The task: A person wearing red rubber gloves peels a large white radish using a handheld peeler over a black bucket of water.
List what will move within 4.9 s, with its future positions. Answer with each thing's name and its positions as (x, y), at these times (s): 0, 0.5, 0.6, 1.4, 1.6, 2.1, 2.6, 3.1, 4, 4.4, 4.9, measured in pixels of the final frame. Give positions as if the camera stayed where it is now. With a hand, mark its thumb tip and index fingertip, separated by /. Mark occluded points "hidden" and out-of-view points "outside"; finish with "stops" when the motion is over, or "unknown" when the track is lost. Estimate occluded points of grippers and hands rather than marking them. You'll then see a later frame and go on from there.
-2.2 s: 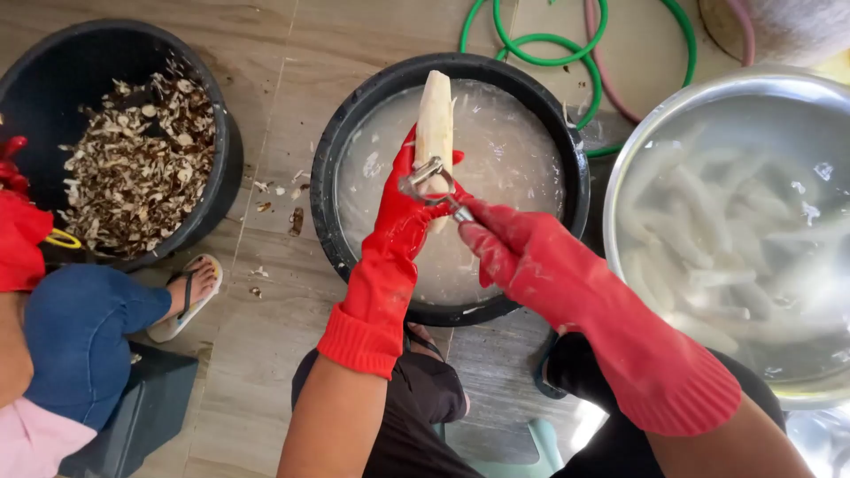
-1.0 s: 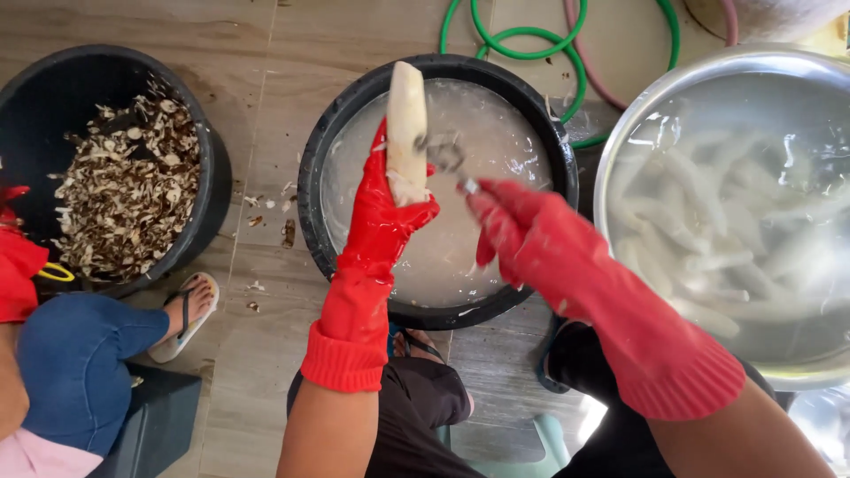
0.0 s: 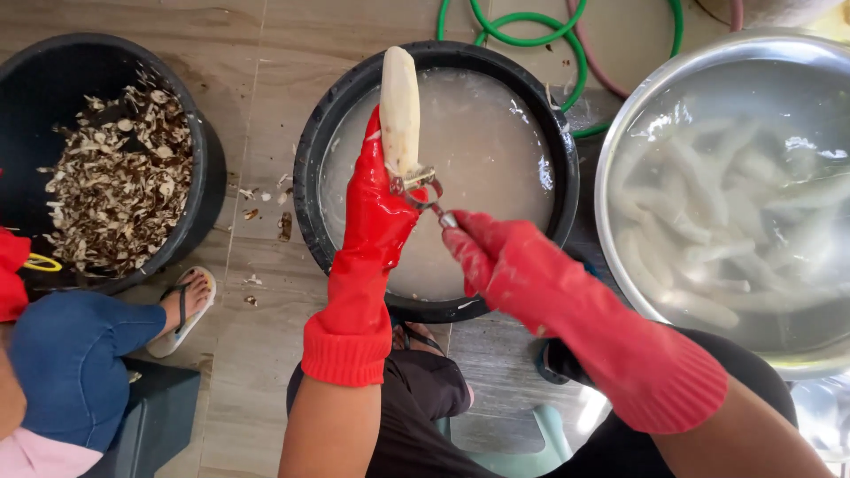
peeled white radish: (400, 122) (401, 125) (404, 127) (415, 136) (433, 138) (445, 141) (402, 118) (388, 112) (423, 122) (415, 122) (404, 115)
metal Y-shaped peeler: (429, 197) (423, 202) (440, 170) (455, 135) (463, 128) (480, 102) (466, 133) (441, 168) (456, 130) (460, 126) (454, 138)
left hand: (419, 186)/(365, 111) (426, 183)/(382, 116) (417, 181)/(383, 122) (439, 189)/(414, 128) (451, 201)/(438, 151) (454, 199)/(428, 144) (424, 187)/(399, 135) (418, 194)/(385, 139) (447, 189)/(409, 128) (431, 188)/(389, 121) (422, 181)/(358, 120)
right hand: (453, 235)/(456, 218) (454, 227)/(445, 219) (472, 210)/(458, 193) (465, 177)/(464, 172) (468, 177)/(448, 192) (498, 155)/(502, 130) (481, 179)/(483, 162) (466, 210)/(465, 193) (478, 185)/(474, 173) (470, 182)/(475, 157) (469, 187)/(473, 163)

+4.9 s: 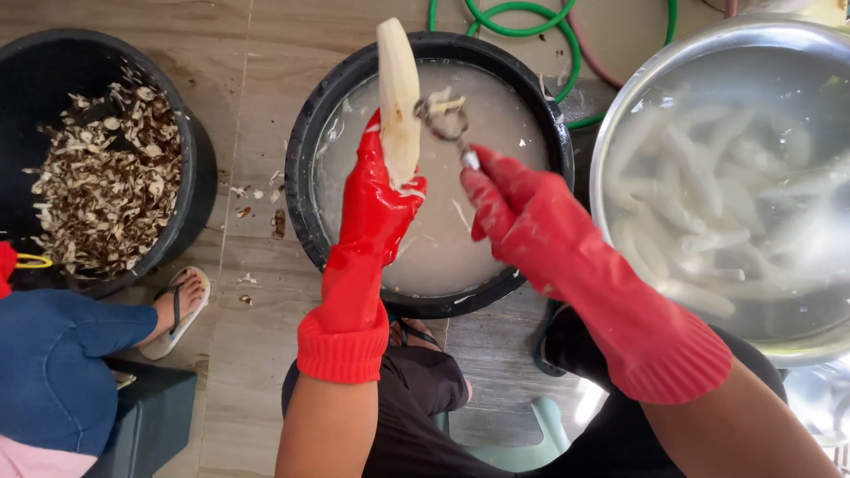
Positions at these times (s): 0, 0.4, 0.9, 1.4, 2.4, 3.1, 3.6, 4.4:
peeled white radish: (400, 106) (397, 106) (405, 107) (404, 105) (374, 102) (402, 104) (417, 109) (430, 112)
metal Y-shaped peeler: (452, 129) (432, 181) (445, 143) (445, 121) (438, 157) (456, 120) (474, 101) (471, 97)
left hand: (419, 173)/(353, 111) (415, 194)/(381, 115) (429, 188)/(388, 121) (433, 201)/(393, 142) (430, 192)/(397, 127) (438, 184)/(400, 117) (433, 189)/(405, 111) (421, 171)/(380, 95)
right hand: (467, 180)/(471, 155) (468, 202)/(454, 190) (460, 196)/(465, 170) (468, 175)/(471, 156) (467, 201)/(461, 183) (473, 178)/(471, 156) (486, 163)/(488, 135) (473, 152)/(478, 124)

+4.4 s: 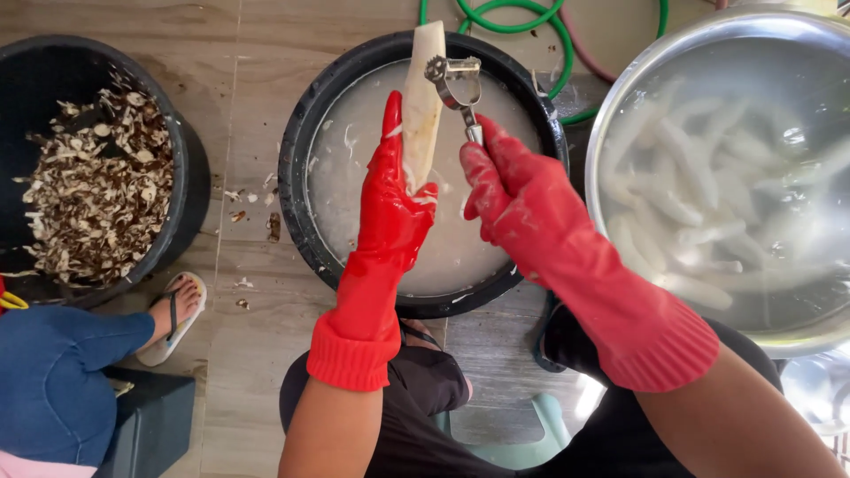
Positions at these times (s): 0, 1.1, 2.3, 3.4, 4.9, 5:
peeled white radish: (421, 112) (402, 110) (370, 99) (409, 116) (389, 119) (358, 107)
metal Y-shaped peeler: (461, 96) (451, 93) (410, 182) (453, 86) (422, 175) (403, 213)
left hand: (413, 171)/(370, 96) (412, 182)/(374, 105) (349, 137)/(358, 109) (425, 217)/(428, 214) (420, 178)/(416, 186) (408, 172)/(404, 181)
right hand: (465, 151)/(469, 123) (462, 153)/(459, 118) (451, 213)/(437, 200) (460, 151)/(465, 128) (455, 210)/(444, 199) (437, 244)/(437, 224)

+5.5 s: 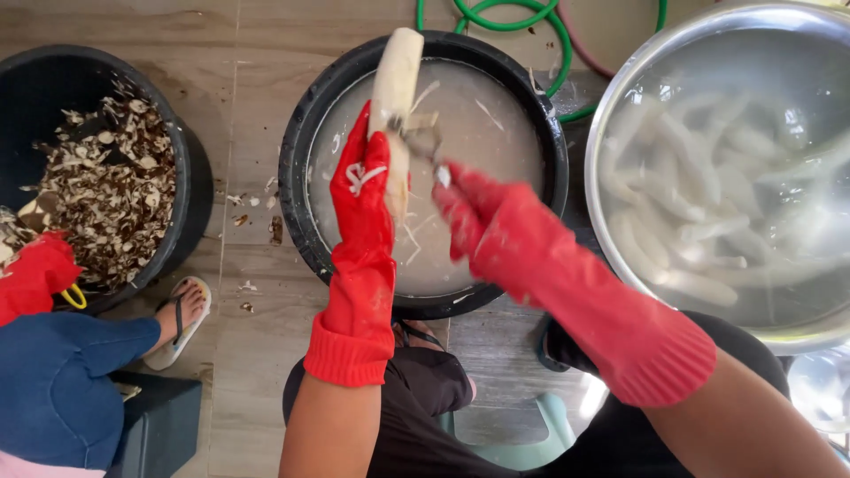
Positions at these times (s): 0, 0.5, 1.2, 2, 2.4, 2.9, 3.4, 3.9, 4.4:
peeled white radish: (392, 119) (403, 127) (386, 127) (408, 131) (366, 123) (366, 120) (395, 127) (398, 131) (376, 123)
metal Y-shaped peeler: (425, 145) (452, 94) (461, 87) (456, 84) (429, 155) (403, 212) (433, 143) (456, 93) (453, 110)
left hand: (415, 163)/(415, 177) (390, 145)/(403, 157) (370, 156)/(379, 127) (384, 145)/(398, 124) (347, 143)/(382, 147) (364, 148)/(381, 141) (378, 148)/(381, 132) (380, 146)/(382, 112) (364, 143)/(368, 105)
right hand: (440, 193)/(447, 173) (463, 153)/(469, 134) (470, 146)/(471, 130) (461, 142)/(466, 127) (455, 204)/(445, 187) (448, 222)/(433, 217) (453, 193)/(452, 173) (467, 148)/(472, 134) (471, 167)/(474, 149)

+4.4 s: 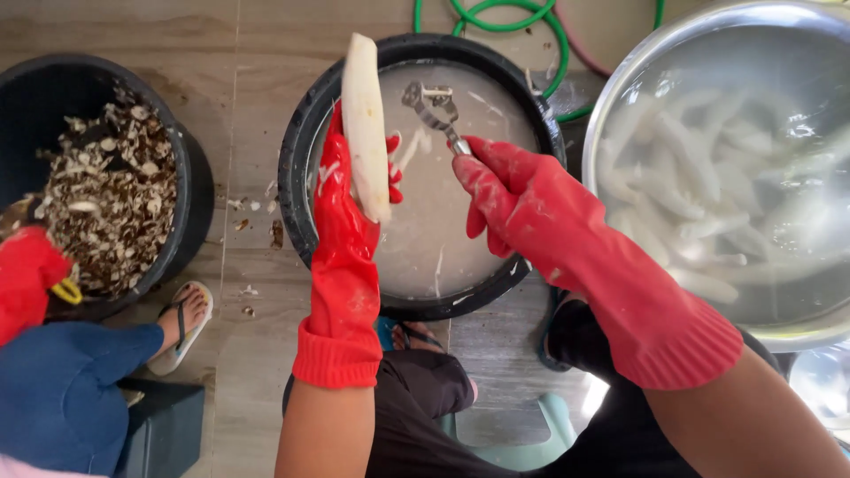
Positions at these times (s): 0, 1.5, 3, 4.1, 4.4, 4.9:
peeled white radish: (365, 129) (401, 131) (339, 127) (341, 126) (310, 128) (381, 131)
metal Y-shaped peeler: (440, 114) (427, 136) (391, 173) (399, 160) (395, 227) (413, 158)
left hand: (354, 149)/(357, 111) (383, 155)/(374, 117) (326, 142)/(324, 119) (318, 139)/(341, 128) (289, 140)/(314, 126) (357, 138)/(366, 120)
right hand: (459, 171)/(463, 153) (446, 186)/(444, 172) (418, 224)/(415, 198) (430, 227)/(425, 200) (434, 258)/(429, 233) (443, 207)/(437, 182)

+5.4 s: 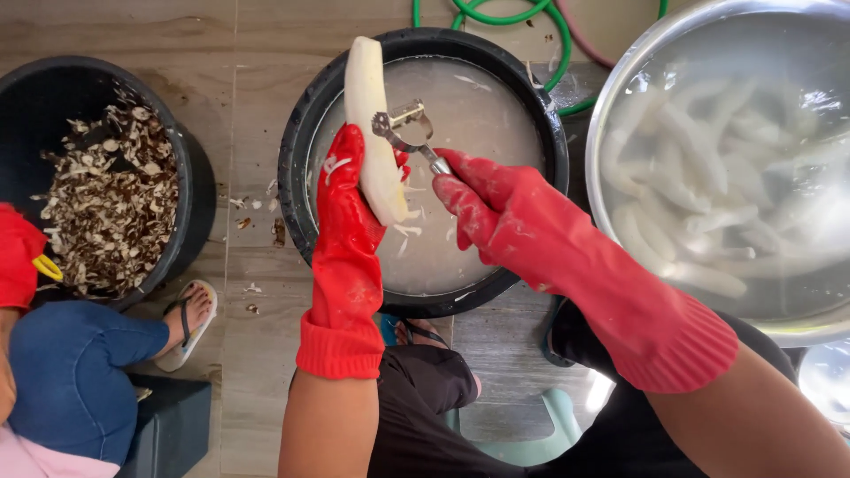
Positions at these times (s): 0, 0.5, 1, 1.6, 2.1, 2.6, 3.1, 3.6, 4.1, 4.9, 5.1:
peeled white radish: (372, 131) (332, 122) (325, 125) (357, 116) (320, 114) (296, 108) (403, 127) (338, 127) (312, 164) (311, 155) (313, 152)
metal Y-shaped peeler: (413, 134) (411, 194) (415, 212) (414, 150) (418, 177) (410, 215) (444, 97) (417, 162) (389, 184) (392, 172) (395, 179)
left hand: (349, 138)/(363, 129) (311, 149)/(327, 123) (303, 136)/(318, 116) (352, 137)/(347, 104) (307, 140)/(316, 113) (288, 129)/(304, 112) (378, 152)/(386, 107) (329, 138)/(336, 109) (305, 139)/(317, 139) stops
right hand: (442, 190)/(437, 163) (442, 233)/(438, 210) (450, 225)/(447, 197) (441, 202)/(446, 178) (447, 225)/(447, 202) (440, 255)/(437, 232) (457, 173)/(462, 148) (452, 209)/(448, 188) (425, 228)/(423, 194) (434, 224)/(427, 189) (432, 227)/(423, 198)

